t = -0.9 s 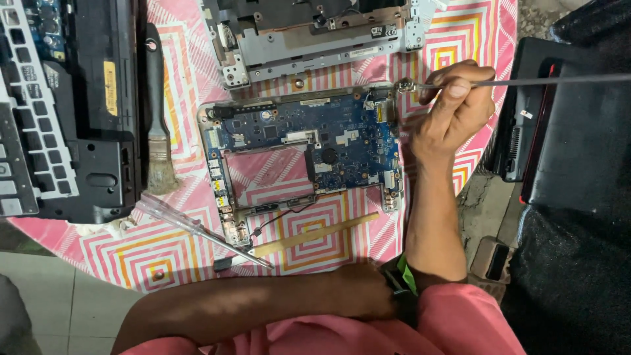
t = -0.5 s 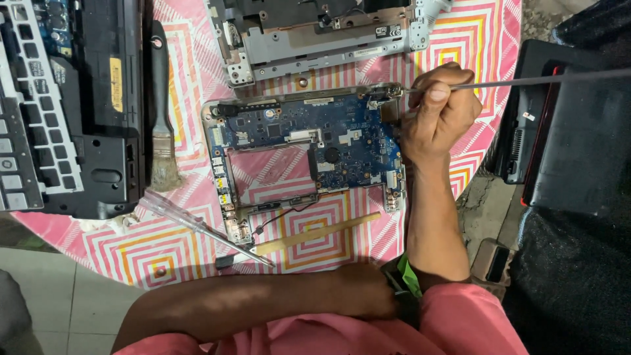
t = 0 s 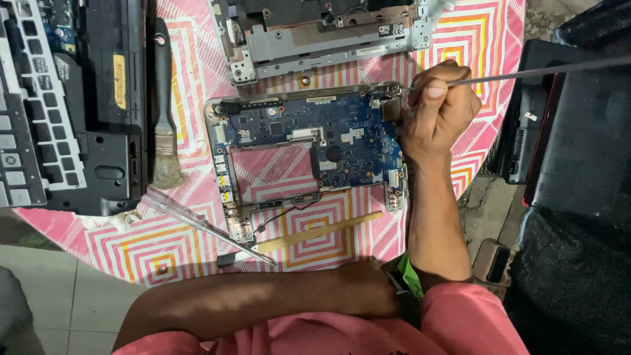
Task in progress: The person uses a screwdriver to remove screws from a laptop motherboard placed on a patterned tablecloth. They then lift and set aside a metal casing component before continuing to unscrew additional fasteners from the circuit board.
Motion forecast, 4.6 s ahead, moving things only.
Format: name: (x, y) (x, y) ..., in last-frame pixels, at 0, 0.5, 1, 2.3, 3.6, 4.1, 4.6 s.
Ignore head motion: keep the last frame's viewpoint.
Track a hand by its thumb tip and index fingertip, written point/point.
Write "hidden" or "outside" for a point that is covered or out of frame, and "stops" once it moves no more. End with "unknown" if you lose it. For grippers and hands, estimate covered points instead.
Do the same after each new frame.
long screwdriver with blue and white handle: (557, 69) (554, 69) (541, 77) (481, 74) (472, 73) (481, 77) (591, 102)
small metal hinge bracket: (390, 91) (389, 91) (389, 94) (346, 134) (349, 134) (361, 136) (429, 230)
left hand: (379, 298)/(379, 304) (377, 302)/(378, 306) (381, 298)/(373, 304) (378, 312)/(382, 309) (377, 307)/(377, 307) (379, 316)/(379, 311) outside
right hand: (439, 86)/(420, 88) (436, 87)/(417, 86) (444, 92)/(429, 99) (390, 114)/(380, 113) (399, 113)/(387, 110) (418, 110)/(406, 106) (481, 197)/(454, 198)

